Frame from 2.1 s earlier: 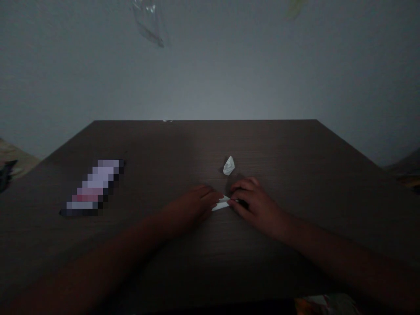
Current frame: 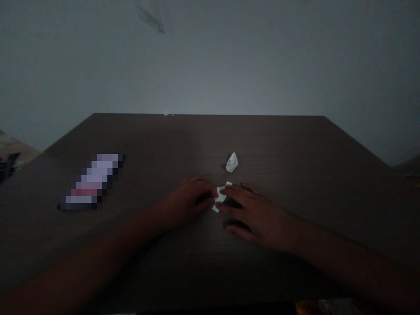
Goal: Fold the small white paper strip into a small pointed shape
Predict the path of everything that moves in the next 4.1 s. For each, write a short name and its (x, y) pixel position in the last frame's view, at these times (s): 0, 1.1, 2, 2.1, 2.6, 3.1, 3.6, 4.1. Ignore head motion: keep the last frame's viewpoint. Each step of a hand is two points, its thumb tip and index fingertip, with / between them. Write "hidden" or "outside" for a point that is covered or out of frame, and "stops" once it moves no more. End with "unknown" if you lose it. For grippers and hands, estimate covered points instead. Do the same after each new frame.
small white folded paper: (220, 195) (220, 196) (223, 193) (225, 194) (222, 198) (223, 205) (224, 221) (227, 224)
left hand: (210, 200)/(216, 200) (211, 208)/(214, 200) (214, 210)/(220, 207) (213, 205)/(219, 208) (210, 204)/(223, 197) (214, 209)/(222, 205) (219, 221)/(222, 217) (219, 225)/(221, 215)
right hand: (226, 227)/(213, 209) (236, 195)/(229, 185) (238, 197)/(231, 187) (237, 196)/(231, 189) (234, 201)/(229, 198) (232, 205)/(233, 207) (230, 213)/(231, 214) (227, 230)/(229, 219)

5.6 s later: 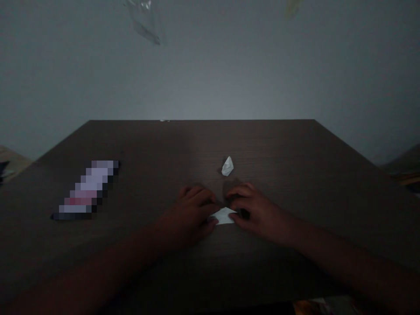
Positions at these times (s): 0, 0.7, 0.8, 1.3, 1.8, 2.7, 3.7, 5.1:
small white folded paper: (224, 216) (223, 215) (223, 214) (222, 209) (222, 208) (222, 204) (221, 199) (222, 200)
left hand: (212, 218)/(218, 216) (210, 212)/(214, 217) (210, 213)/(213, 217) (210, 212)/(213, 214) (214, 216)/(213, 215) (207, 204)/(206, 206) (206, 202)/(211, 206) (206, 201)/(213, 202)
right hand: (228, 214)/(230, 217) (227, 214)/(224, 213) (227, 212)/(226, 217) (225, 208)/(226, 213) (227, 210)/(228, 214) (231, 207)/(228, 211) (232, 202)/(231, 203) (231, 201)/(231, 206)

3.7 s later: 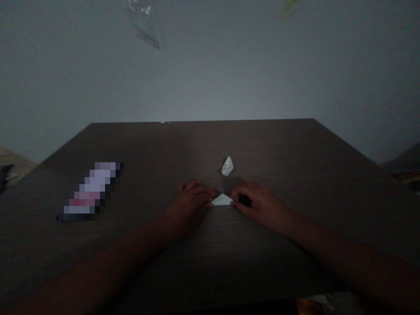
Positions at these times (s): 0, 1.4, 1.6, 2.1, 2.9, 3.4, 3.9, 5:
small white folded paper: (222, 200) (223, 200) (222, 199) (221, 198) (219, 198) (221, 201) (222, 213) (224, 212)
left hand: (208, 203)/(212, 207) (208, 202)/(215, 203) (208, 203)/(216, 201) (207, 202)/(214, 201) (206, 200)/(213, 198) (206, 208)/(218, 210) (215, 228)/(227, 227) (209, 221)/(220, 226)
right hand: (233, 203)/(232, 204) (232, 202)/(232, 206) (231, 201)/(232, 207) (230, 202)/(230, 206) (231, 199)/(230, 203) (230, 202)/(230, 205) (225, 213)/(224, 202) (229, 231)/(220, 198)

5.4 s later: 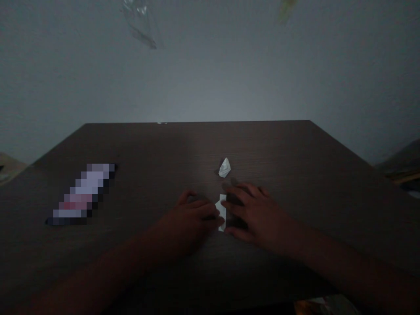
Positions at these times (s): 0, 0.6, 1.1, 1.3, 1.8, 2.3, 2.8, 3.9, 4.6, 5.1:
small white folded paper: (221, 212) (216, 206) (217, 207) (217, 208) (219, 211) (220, 212) (220, 211) (222, 211) (213, 217) (215, 216)
left hand: (210, 225)/(219, 229) (210, 219)/(208, 222) (210, 215)/(220, 211) (210, 214)/(220, 209) (210, 215)/(221, 214) (208, 214)/(220, 214) (204, 219)/(220, 218) (208, 221)/(223, 218) (205, 232)/(222, 211) (209, 222)/(216, 214)
right hand: (224, 228)/(220, 203) (225, 208)/(220, 203) (225, 206)/(221, 202) (225, 205)/(223, 205) (225, 208)/(223, 211) (226, 224)/(225, 224) (229, 209)/(227, 212) (225, 209)/(225, 214) (225, 217)/(215, 213) (219, 239)/(212, 215)

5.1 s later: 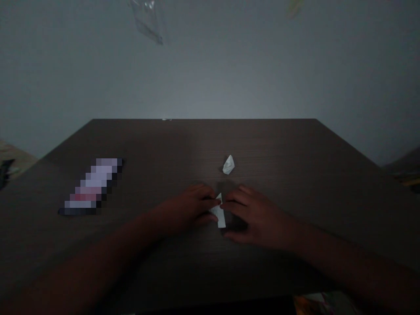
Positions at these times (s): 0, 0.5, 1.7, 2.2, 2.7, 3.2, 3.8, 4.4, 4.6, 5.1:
small white folded paper: (219, 212) (220, 208) (226, 215) (227, 215) (223, 210) (228, 205) (223, 201) stops
left hand: (213, 217)/(219, 210) (215, 217)/(213, 212) (221, 225)/(224, 223) (219, 221)/(225, 222) (216, 219)/(224, 214) (220, 215)/(225, 207) (223, 208)/(219, 200) (220, 204)/(219, 199) (219, 205)/(219, 197) (217, 209)/(222, 195)
right hand: (223, 234)/(216, 211) (232, 214)/(230, 215) (228, 203)/(226, 203) (229, 195)/(229, 199) (228, 199)/(227, 201) (234, 195)/(234, 200) (222, 198)/(221, 192) (219, 202)/(219, 191) (223, 201)/(219, 192) (222, 201)/(222, 196)

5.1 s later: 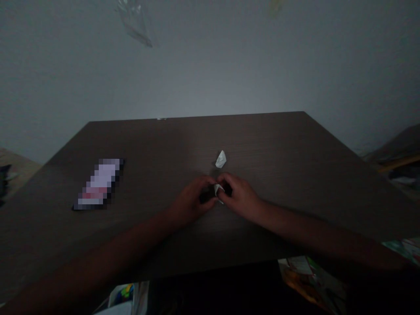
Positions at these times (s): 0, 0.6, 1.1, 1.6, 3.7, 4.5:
right hand: (217, 192)/(217, 188) (219, 194)/(217, 187) (218, 190)/(219, 187) (218, 190)/(218, 190) (220, 191)/(221, 183) (225, 187)/(220, 191)

